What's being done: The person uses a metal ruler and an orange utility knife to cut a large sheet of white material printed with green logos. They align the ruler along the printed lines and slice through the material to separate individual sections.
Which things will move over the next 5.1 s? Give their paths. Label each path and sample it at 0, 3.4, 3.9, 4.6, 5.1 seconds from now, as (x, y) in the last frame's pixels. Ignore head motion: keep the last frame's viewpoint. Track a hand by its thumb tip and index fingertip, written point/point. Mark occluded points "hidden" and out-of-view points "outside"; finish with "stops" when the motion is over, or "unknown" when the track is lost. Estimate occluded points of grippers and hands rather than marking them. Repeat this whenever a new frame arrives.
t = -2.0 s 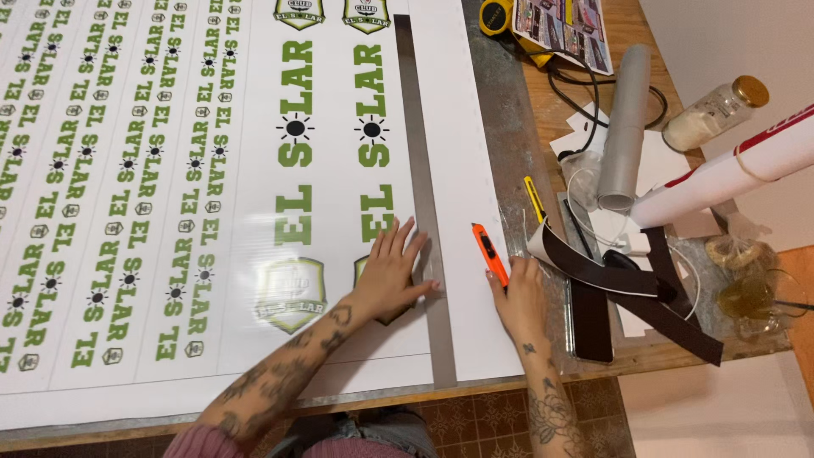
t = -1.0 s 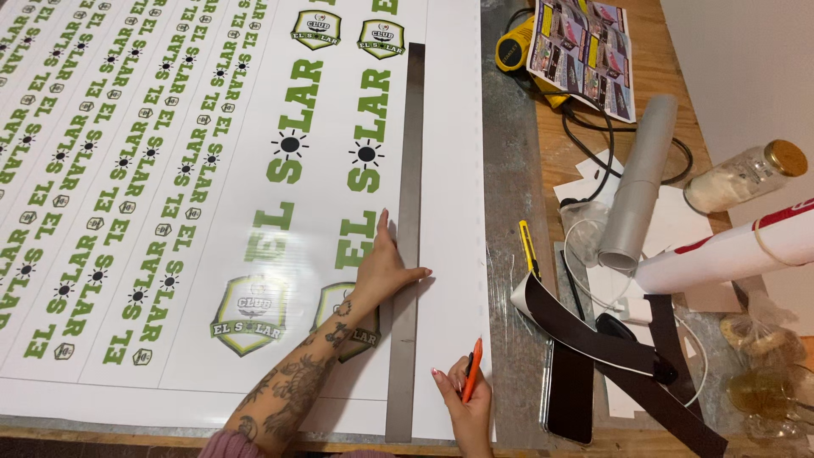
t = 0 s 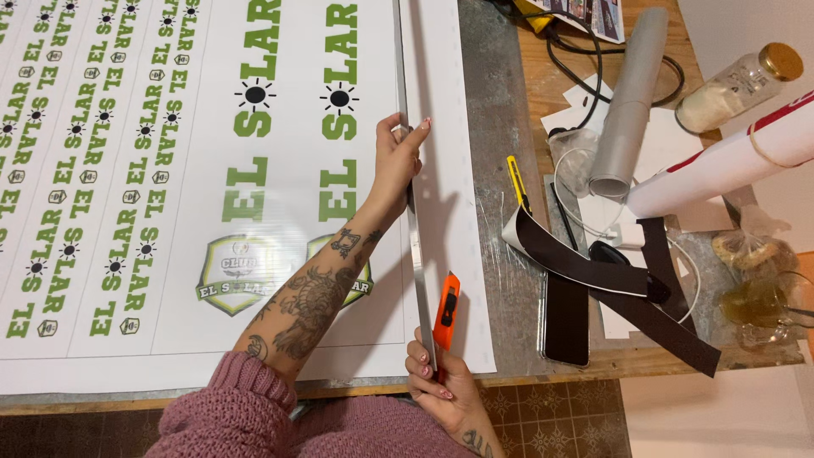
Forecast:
long metal ruler: (410, 172) (409, 178) (382, 152) (379, 148) (380, 156)
orange utility knife: (445, 318) (470, 369) (408, 300) (393, 304) (400, 314)
left hand: (425, 122)/(406, 118) (421, 186)/(425, 164) (390, 176)/(395, 158) (340, 157)/(333, 165) (390, 206)/(384, 147)
right hand: (430, 348)/(432, 350) (450, 381)/(454, 380) (394, 312)/(392, 312) (387, 315)/(386, 328) (392, 331)/(391, 344)

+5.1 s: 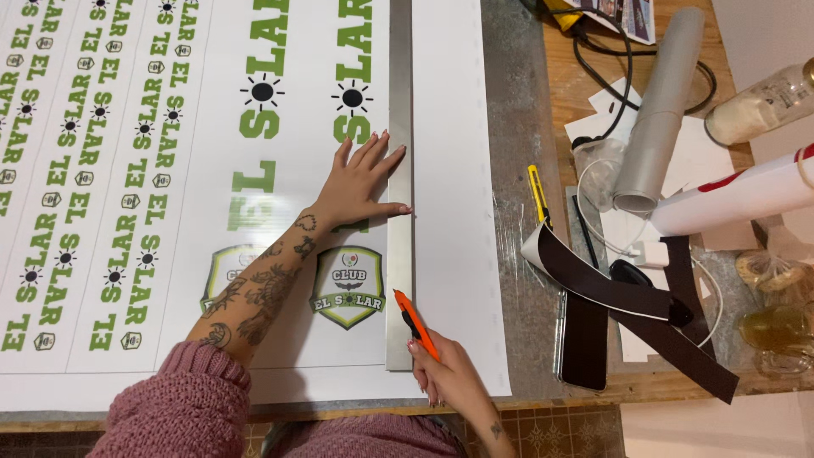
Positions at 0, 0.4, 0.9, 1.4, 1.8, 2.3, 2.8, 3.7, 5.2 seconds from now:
orange utility knife: (417, 326) (406, 352) (446, 432) (433, 439) (447, 433) (461, 426) (459, 427) (414, 437) (423, 438)
left hand: (408, 211)/(404, 147) (411, 227)/(414, 168) (406, 239)/(407, 163) (388, 258)/(407, 167) (390, 256)/(403, 161) (392, 257)/(401, 159) (393, 259)/(404, 163) (390, 273)/(404, 164) (401, 258)/(401, 161)
right hand: (409, 344)/(407, 356) (406, 365)/(422, 378) (421, 424)/(408, 404) (408, 424)/(399, 392) (422, 419)/(408, 401) (435, 412)/(422, 413) (434, 411)/(430, 423) (398, 415)/(396, 385) (407, 414)/(402, 390)

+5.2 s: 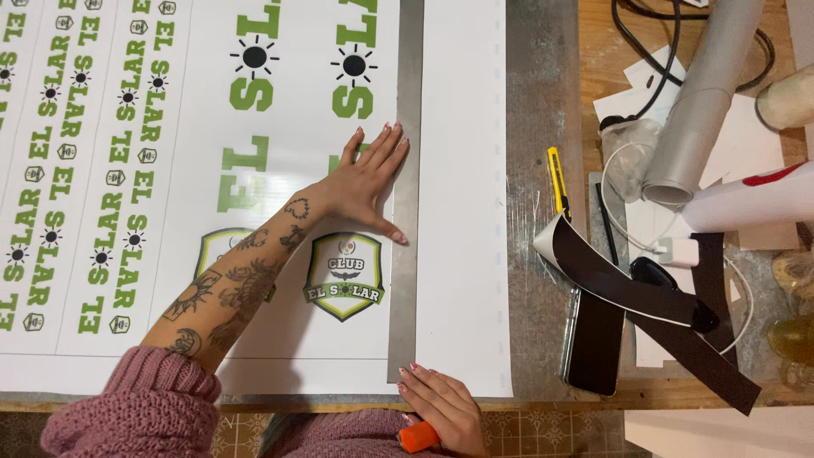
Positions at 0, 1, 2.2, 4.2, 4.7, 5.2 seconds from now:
long metal ruler: (408, 150) (408, 140) (406, 138) (410, 157) (403, 134) (405, 127)
orange utility knife: (418, 436) (452, 154) (422, 119) (435, 424) (446, 89) outside
right hand: (403, 411)/(398, 385) (452, 170)/(455, 161) (426, 135)/(431, 111) outside/(436, 421) (449, 105)/(453, 78) (444, 1)/outside

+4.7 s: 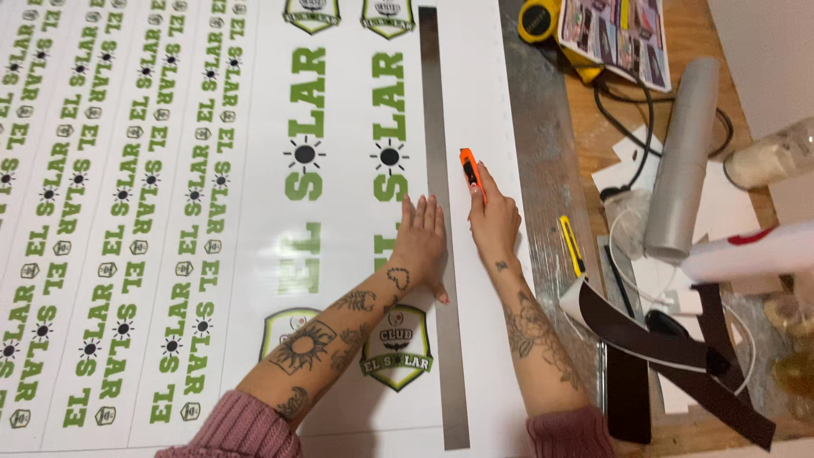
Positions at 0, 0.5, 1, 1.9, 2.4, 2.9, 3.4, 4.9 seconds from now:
long metal ruler: (439, 216) (440, 210) (436, 213) (437, 200) (439, 196) (443, 208) (442, 213) (443, 206)
orange utility knife: (473, 177) (459, 91) (459, 40) (446, 23) (444, 22) (446, 43) (447, 102) (449, 36)
left hand: (449, 306)/(441, 211) (446, 309)/(440, 213) (455, 265)/(440, 191) (434, 161)/(435, 86) (425, 138)/(435, 83) (435, 164)/(438, 85) (441, 159)/(439, 85) (448, 165)/(438, 85)
right hand: (478, 191)/(478, 167) (460, 101)/(463, 85) (464, 45)/(466, 29) (451, 33)/(453, 17) (448, 31)/(448, 18) (448, 54)/(450, 41) (454, 116)/(454, 101) (453, 45)/(453, 29)

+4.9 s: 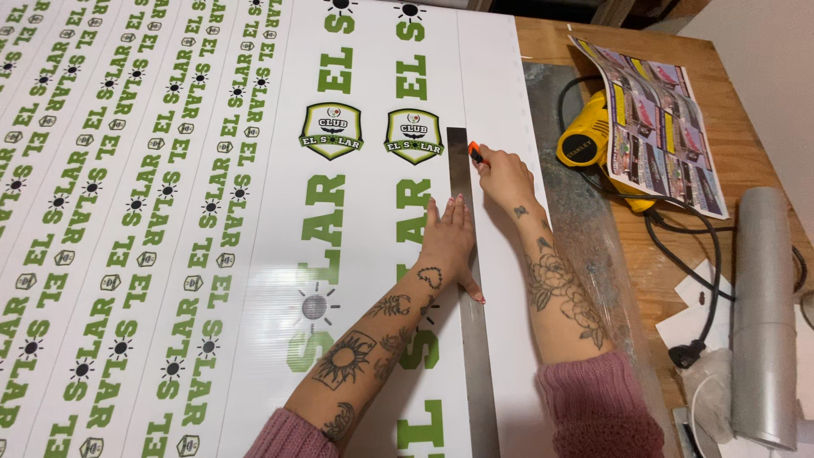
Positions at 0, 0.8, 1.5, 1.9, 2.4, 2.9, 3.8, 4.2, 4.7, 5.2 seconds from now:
long metal ruler: (477, 356) (473, 366) (475, 369) (470, 359) (473, 360) (476, 367) (474, 372) stops
orange utility knife: (477, 156) (491, 279) (496, 287) (494, 203) (475, 182) (490, 283) (531, 301) (481, 210) (494, 341) (503, 454)
left hand: (482, 307)/(468, 212) (481, 307)/(467, 213) (465, 315)/(474, 247) (455, 306)/(467, 245) (459, 317)/(470, 246) (478, 351)/(471, 247) (479, 351)/(467, 246) (481, 354)/(469, 245) (474, 348)/(467, 242) (475, 346)/(462, 247)
right hand: (482, 167)/(480, 148) (506, 304)/(494, 273) (512, 307)/(499, 281) (501, 223)/(498, 195) (483, 196)/(480, 174) (503, 307)/(493, 277) (546, 339)/(543, 297) (490, 229)/(487, 204) (509, 374)/(500, 333) outside/(515, 455)

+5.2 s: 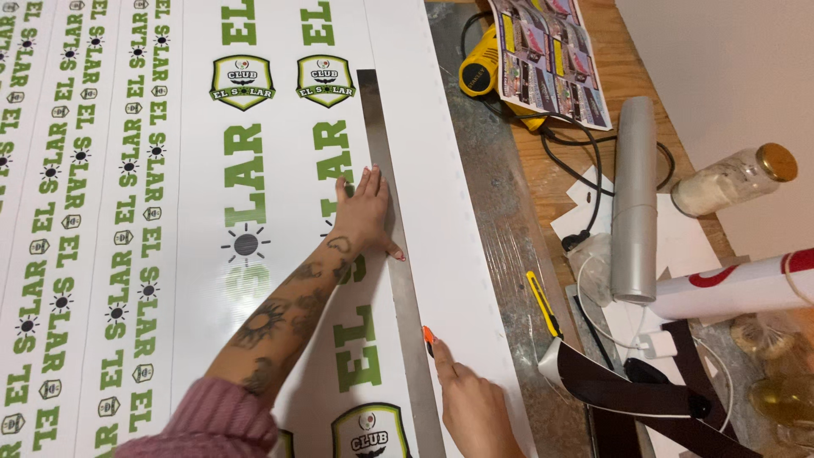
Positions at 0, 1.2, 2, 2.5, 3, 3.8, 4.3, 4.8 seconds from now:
long metal ruler: (402, 286) (410, 319) (408, 310) (407, 319) (427, 330) stops
orange utility knife: (431, 343) (430, 354) outside outside outside outside outside outside
left hand: (402, 263)/(381, 179) outside/(412, 360) outside/(414, 357) outside/(404, 377) outside unknown
right hand: (464, 395)/(440, 342) (443, 382)/(434, 347) outside outside outside outside outside outside

